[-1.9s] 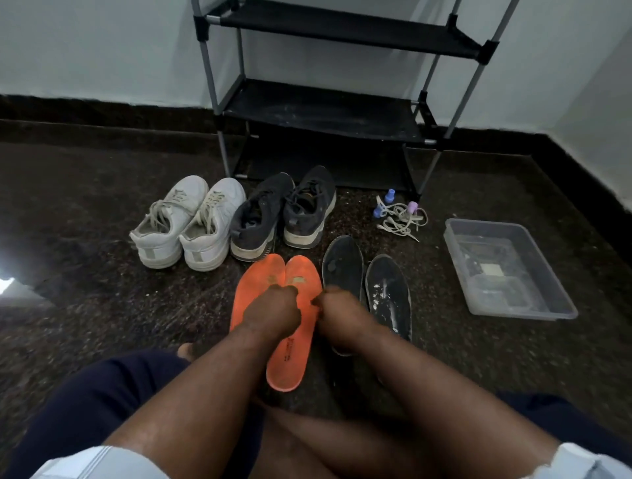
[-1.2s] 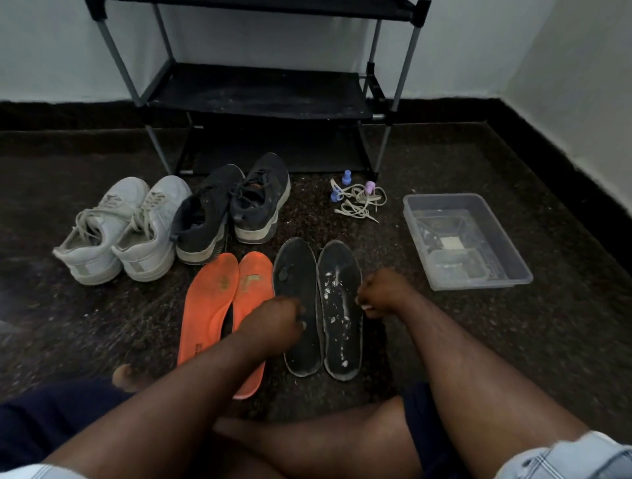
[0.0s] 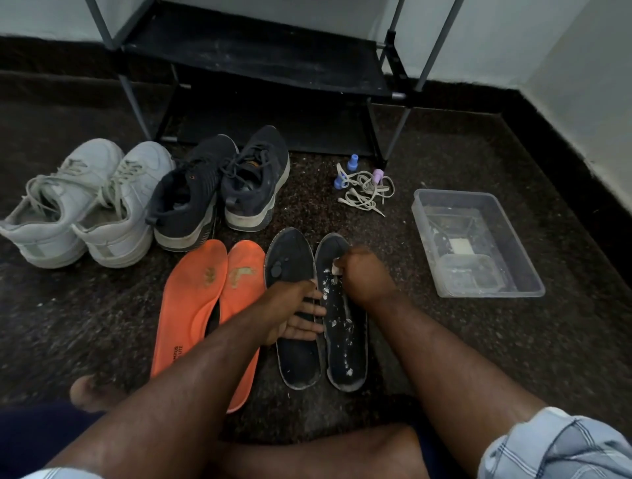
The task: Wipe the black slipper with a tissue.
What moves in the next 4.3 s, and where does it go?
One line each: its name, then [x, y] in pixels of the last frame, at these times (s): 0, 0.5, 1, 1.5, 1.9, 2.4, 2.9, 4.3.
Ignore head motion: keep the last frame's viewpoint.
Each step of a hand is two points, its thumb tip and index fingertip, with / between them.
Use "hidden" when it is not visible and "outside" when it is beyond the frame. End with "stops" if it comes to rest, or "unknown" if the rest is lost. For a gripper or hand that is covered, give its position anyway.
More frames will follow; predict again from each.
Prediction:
small white tissue: [337, 267] [326, 266] [332, 260] [321, 267] [318, 266] [333, 266] [341, 273] [340, 265]
right hand: [344, 263]/[338, 267] [332, 275]/[329, 276] [336, 275]/[333, 257] [332, 281]/[319, 258] [318, 283]/[317, 263] [335, 276]/[331, 259] [348, 280]/[342, 273] [344, 284]/[337, 262]

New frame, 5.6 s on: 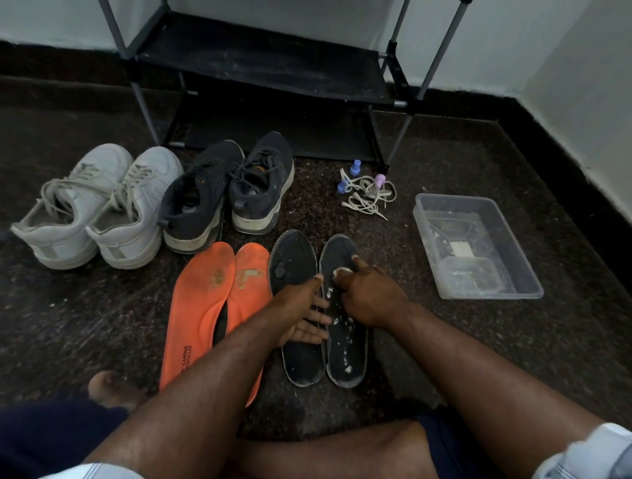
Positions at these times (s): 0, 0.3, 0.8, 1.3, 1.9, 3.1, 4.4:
small white tissue: [341, 272] [336, 270] [348, 267] [351, 269] [344, 258] [341, 265] [329, 284]
right hand: [345, 290]/[336, 270] [342, 286]/[333, 265] [349, 284]/[342, 261] [356, 287]/[347, 263] [350, 280]/[340, 253] [340, 286]/[334, 262] [336, 295]/[328, 277]

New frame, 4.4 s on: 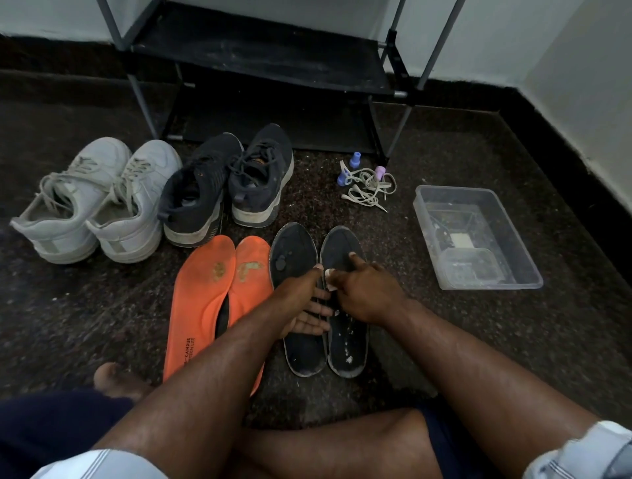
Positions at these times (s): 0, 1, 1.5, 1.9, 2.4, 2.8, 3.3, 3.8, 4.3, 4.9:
small white tissue: [330, 277] [333, 275] [332, 286] [349, 273] [353, 271] [356, 278] [345, 287] [340, 279] stops
right hand: [337, 287]/[328, 269] [338, 299]/[330, 272] [339, 304]/[330, 276] [357, 271]/[350, 269] [355, 267]/[353, 266] [357, 274]/[352, 275] [347, 283]/[344, 284] [346, 283]/[341, 282] [342, 280]/[338, 281] [340, 275]/[341, 277]

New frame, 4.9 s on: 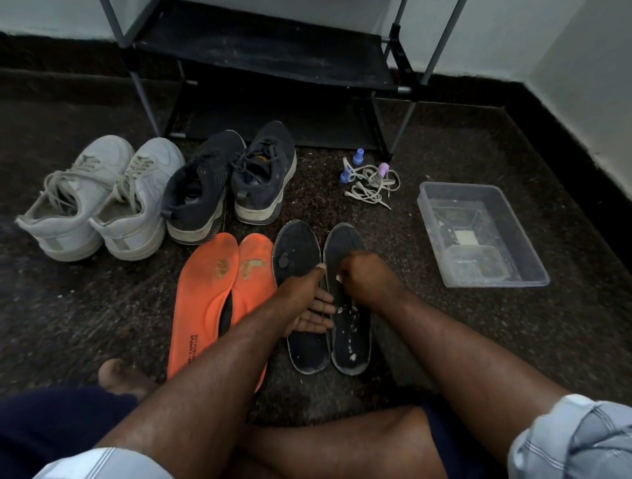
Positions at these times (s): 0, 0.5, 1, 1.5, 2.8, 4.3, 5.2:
small white tissue: [340, 278] [357, 268] [350, 261] [344, 254] [356, 253] [326, 255] [355, 266]
left hand: [324, 265]/[333, 302] [328, 265]/[334, 293] [324, 261]/[333, 284] [324, 261]/[333, 283] [321, 260]/[333, 284] [321, 259]/[331, 284] [322, 249]/[330, 270]
right hand: [343, 272]/[344, 275] [358, 265]/[355, 261] [347, 271]/[341, 271] [343, 262]/[343, 261] [363, 256]/[357, 250] [330, 274]/[323, 252] [353, 265]/[357, 255]

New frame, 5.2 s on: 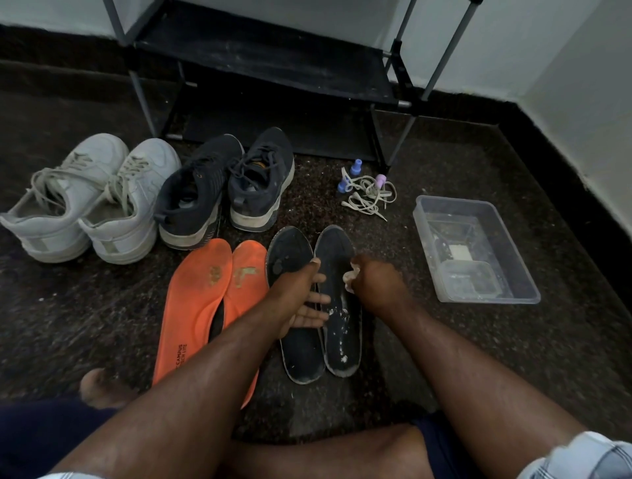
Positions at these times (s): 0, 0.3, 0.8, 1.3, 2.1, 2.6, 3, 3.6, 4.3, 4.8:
small white tissue: [351, 278] [350, 279] [348, 291] [362, 288] [340, 289] [340, 292] [358, 260] [330, 266] [328, 266] [345, 252]
left hand: [318, 260]/[326, 281] [313, 258]/[322, 281] [315, 285]/[316, 305] [328, 286]/[320, 297] [322, 283]/[321, 295] [327, 284]/[319, 293] [328, 281]/[319, 292] [320, 278]/[319, 292] stops
right hand: [349, 276]/[353, 266] [350, 276]/[352, 277] [347, 290]/[347, 286] [364, 286]/[359, 279] [342, 288]/[342, 290] [345, 292]/[340, 291] [361, 263]/[355, 256] [341, 277]/[328, 274] [338, 279]/[329, 261] [336, 275]/[337, 247]

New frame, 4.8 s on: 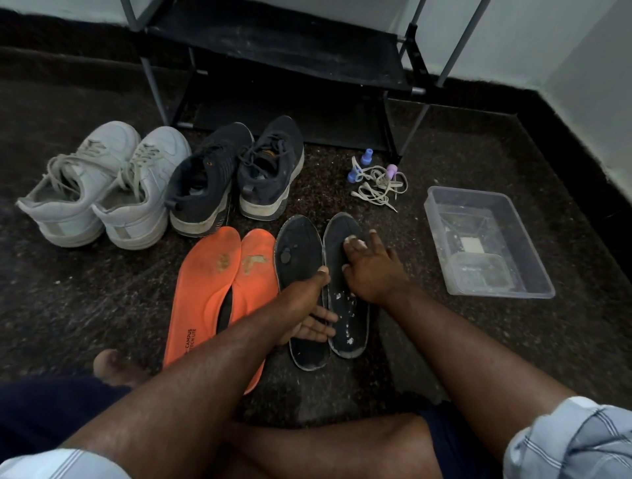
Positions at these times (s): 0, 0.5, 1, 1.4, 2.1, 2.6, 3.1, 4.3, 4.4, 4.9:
small white tissue: [354, 242] [349, 265] [348, 279] [372, 291] [361, 282] [348, 284] [345, 281] hidden hidden hidden
left hand: [325, 266]/[328, 279] [326, 267]/[329, 280] [326, 267]/[328, 279] [327, 262]/[330, 277] [327, 258]/[331, 276] [333, 265]/[329, 279] [335, 266]/[331, 279] [317, 255]/[325, 275] [316, 254]/[325, 274] [323, 258]/[330, 276]
right hand: [344, 265]/[345, 237] [352, 263]/[356, 268] [348, 275]/[347, 275] [369, 289]/[367, 283] [362, 278]/[360, 274] [352, 281]/[351, 285] [349, 280]/[345, 278] [347, 279]/[344, 281] [341, 292]/[336, 290] [347, 283]/[342, 285]

